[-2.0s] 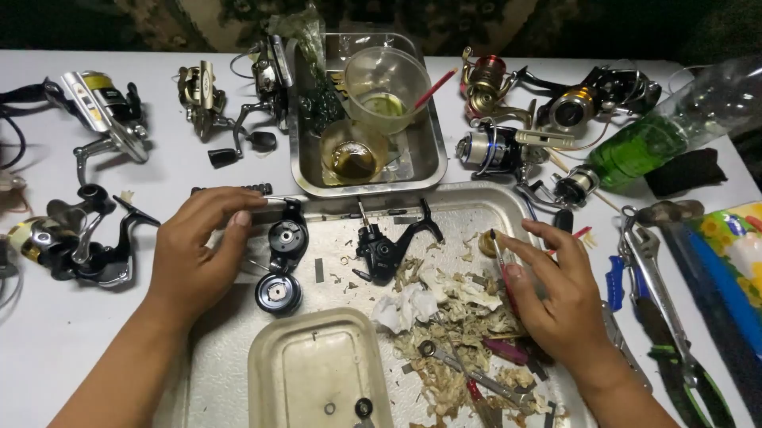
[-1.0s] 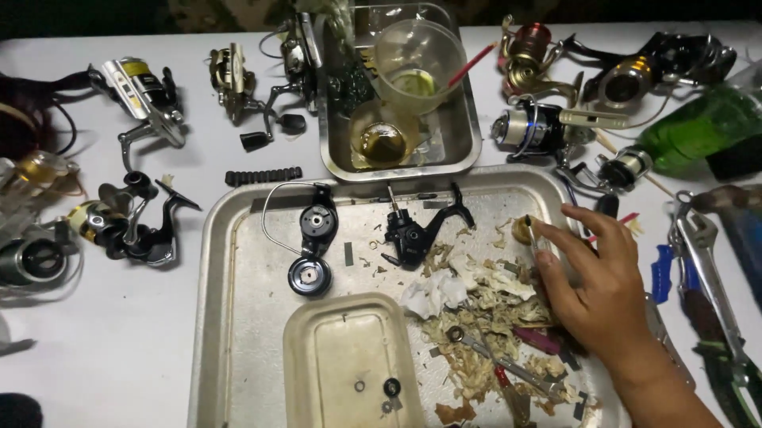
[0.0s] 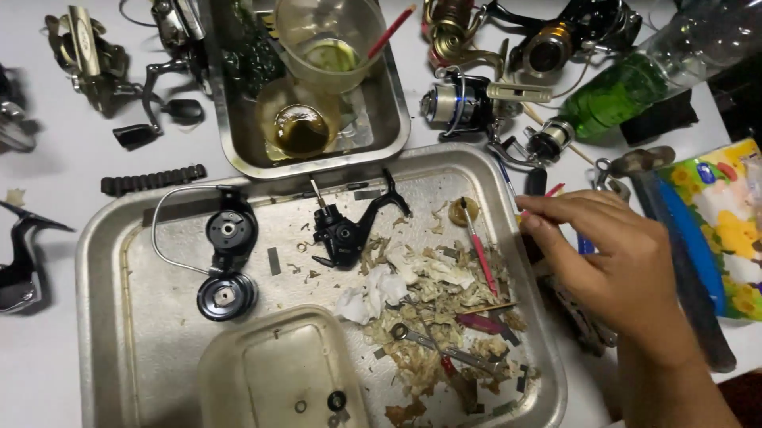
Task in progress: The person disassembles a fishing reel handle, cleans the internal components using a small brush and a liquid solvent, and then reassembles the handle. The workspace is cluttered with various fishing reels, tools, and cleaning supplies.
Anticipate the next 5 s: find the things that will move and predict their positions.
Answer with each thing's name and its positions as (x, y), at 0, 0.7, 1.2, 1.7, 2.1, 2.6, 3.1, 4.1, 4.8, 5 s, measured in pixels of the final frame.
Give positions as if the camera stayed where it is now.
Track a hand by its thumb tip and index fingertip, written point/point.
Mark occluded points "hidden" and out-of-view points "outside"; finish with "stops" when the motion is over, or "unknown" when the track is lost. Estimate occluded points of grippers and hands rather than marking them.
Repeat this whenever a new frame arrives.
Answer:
black fishing reel body: (344, 238) (344, 233) (351, 234) (361, 241) (354, 203) (319, 171) (310, 174) (285, 163) (298, 181) (298, 182)
red-handled screwdriver: (446, 364) (446, 364) (446, 364) (446, 364) (446, 364) (448, 363) (503, 347) (457, 243) (447, 255) (445, 259)
right hand: (526, 218)/(519, 204) (388, 239)/(371, 209) (388, 214)/(376, 211) (410, 217)/(395, 215) (421, 176)/(399, 175) (454, 397)/(474, 377) (528, 372)/(490, 323) (475, 263)/(454, 237) (460, 281)/(438, 247) (452, 285)/(434, 249)

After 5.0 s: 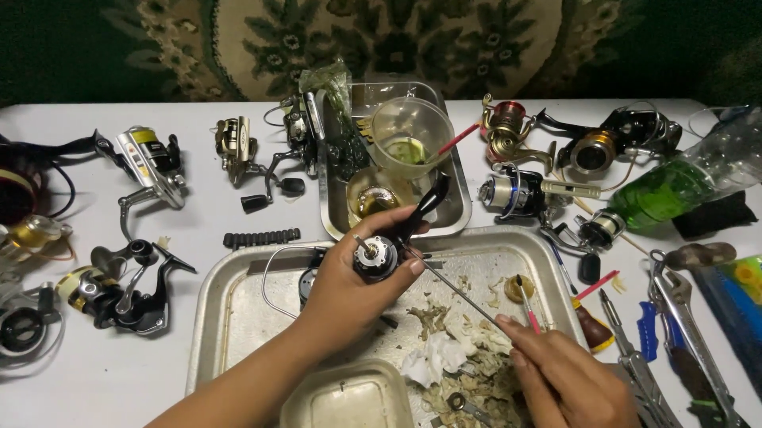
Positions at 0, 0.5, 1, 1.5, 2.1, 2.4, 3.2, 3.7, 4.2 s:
black fishing reel body: (383, 252) (396, 263) (400, 275) (390, 245) (398, 262) (400, 262) (402, 256) (404, 261) (378, 247)
red-handled screwdriver: (506, 332) (504, 346) (503, 353) (527, 319) (503, 335) (503, 335) (498, 334) (497, 343) (529, 329)
left hand: (421, 266)/(414, 215) (431, 275)/(423, 223) (438, 291)/(432, 235) (416, 270)/(407, 201) (415, 289)/(418, 214) (417, 286)/(423, 220) (412, 283)/(422, 230) (410, 289)/(421, 242) (389, 242)/(398, 224)
right hand: (513, 356)/(497, 320) (517, 354)/(484, 332) (509, 362)/(484, 327) (539, 342)/(519, 305) (508, 361)/(504, 339) (509, 360)/(503, 334) (505, 358)/(498, 334) (504, 367)/(488, 336) (539, 366)/(525, 325)

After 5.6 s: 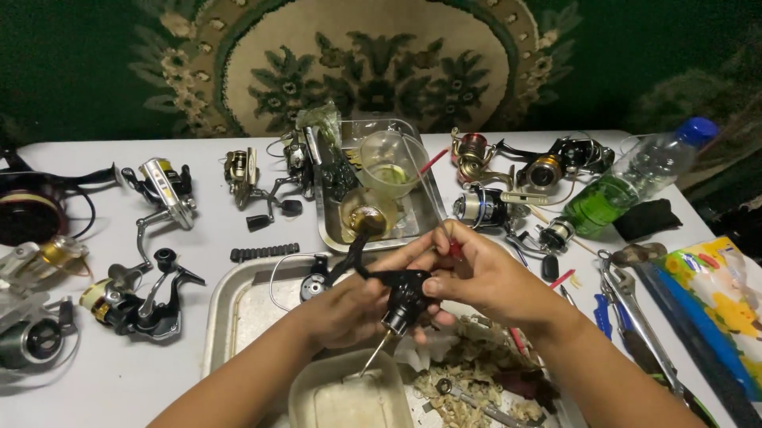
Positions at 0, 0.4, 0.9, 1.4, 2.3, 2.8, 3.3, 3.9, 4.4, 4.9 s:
black fishing reel body: (402, 295) (385, 285) (365, 266) (376, 272) (380, 277) (382, 285) (373, 283) (376, 283) (366, 282) (368, 283)
red-handled screwdriver: (455, 248) (510, 239) (493, 301) (484, 303) (492, 312) (485, 309) (488, 305) (496, 304) (487, 304) (492, 308)
left hand: (378, 282)/(432, 234) (404, 257)/(427, 239) (407, 263)/(412, 232) (415, 274)/(418, 253) (419, 280)/(417, 258) (423, 286)/(412, 269) (413, 272)/(406, 280) (416, 272)/(408, 276) stops
right hand: (424, 285)/(439, 261) (499, 254)/(485, 233) (513, 322)/(497, 298) (494, 321)/(485, 304) (502, 339)/(502, 314) (502, 325)/(481, 306) (505, 342)/(490, 293) (519, 311)/(490, 299) (517, 322)/(491, 300) (513, 317)/(484, 303)

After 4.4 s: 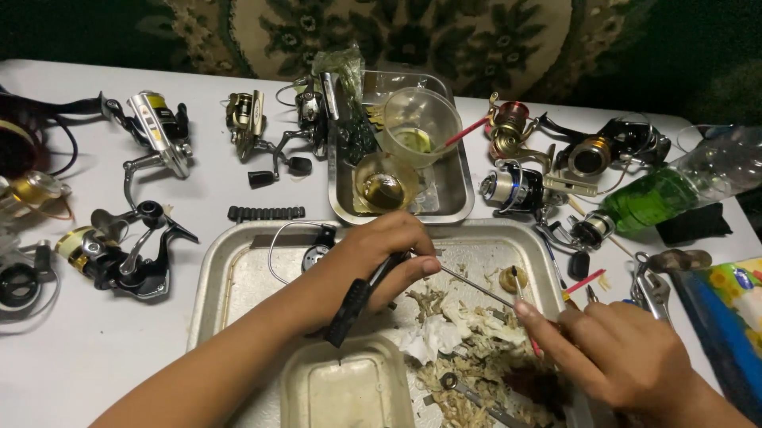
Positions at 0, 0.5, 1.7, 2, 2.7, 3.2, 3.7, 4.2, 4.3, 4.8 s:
black fishing reel body: (383, 271) (384, 272) (385, 275) (394, 287) (397, 287) (403, 286) (402, 287) (402, 290) (403, 291) (402, 297)
red-handled screwdriver: (518, 309) (516, 309) (517, 315) (511, 322) (516, 324) (517, 319) (522, 322) (516, 325) (517, 326) (522, 328)
left hand: (436, 263)/(429, 270) (439, 265)/(434, 267) (436, 267)/(423, 275) (445, 283)/(433, 286) (447, 282)/(432, 287) (451, 287)/(431, 292) (450, 283)/(431, 291) (453, 297)/(444, 287) (458, 309)/(460, 270) (457, 295)/(450, 297)
right hand: (550, 334)/(524, 306) (541, 323)/(507, 301) (528, 337)/(509, 297) (546, 346)/(515, 322) (539, 336)/(499, 318) (546, 351)/(518, 318) (544, 322)/(503, 316) (533, 385)/(513, 322) (526, 398)/(511, 321) (541, 333)/(505, 316)

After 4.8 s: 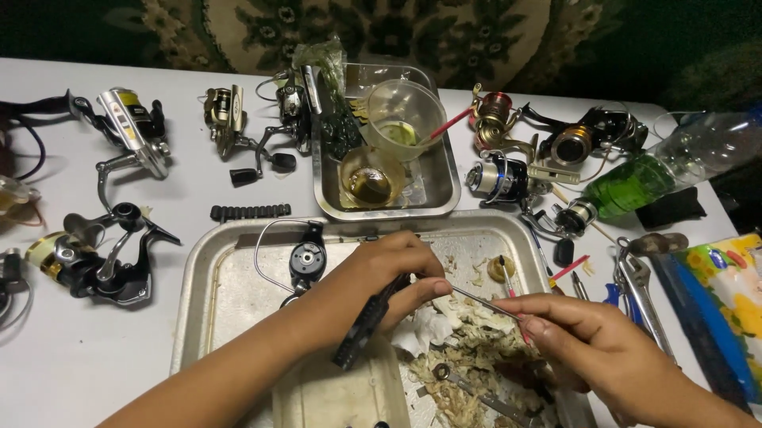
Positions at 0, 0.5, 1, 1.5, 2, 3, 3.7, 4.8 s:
black fishing reel body: (392, 289) (379, 275) (389, 280) (367, 244) (366, 246) (293, 185) (313, 189) (318, 190)
red-handled screwdriver: (511, 315) (520, 308) (511, 311) (554, 291) (514, 298) (526, 313) (472, 347) (415, 306)
left hand: (446, 285)/(439, 288) (436, 271)/(430, 282) (442, 282)/(434, 280) (424, 257)/(420, 182) (408, 260)/(432, 211) (318, 171)/(335, 120) (342, 186)/(364, 143) (343, 177)/(365, 140)
right hand: (529, 319)/(494, 305) (532, 344)/(515, 312) (546, 336)/(511, 310) (569, 331)/(559, 289) (518, 322)/(519, 293) (531, 332)/(531, 324) (470, 358)/(464, 324) (360, 356)/(356, 355)

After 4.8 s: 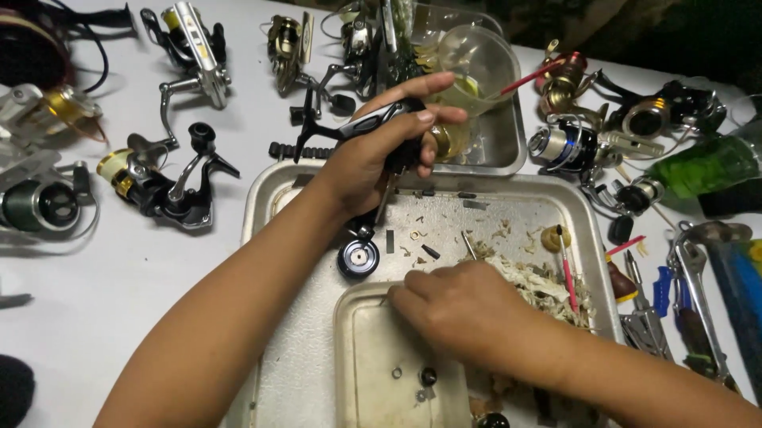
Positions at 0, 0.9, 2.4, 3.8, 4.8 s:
black fishing reel body: (399, 131) (404, 133) (467, 213) (468, 233) (432, 172)
left hand: (434, 117)/(453, 83) (436, 123)/(456, 87) (502, 229)/(539, 169) (495, 233)/(533, 214) (474, 182)/(479, 162)
right hand: (414, 305)/(411, 303) (398, 317)/(400, 327) (515, 217)/(509, 220) (494, 234)/(489, 239) (545, 238)/(531, 225)

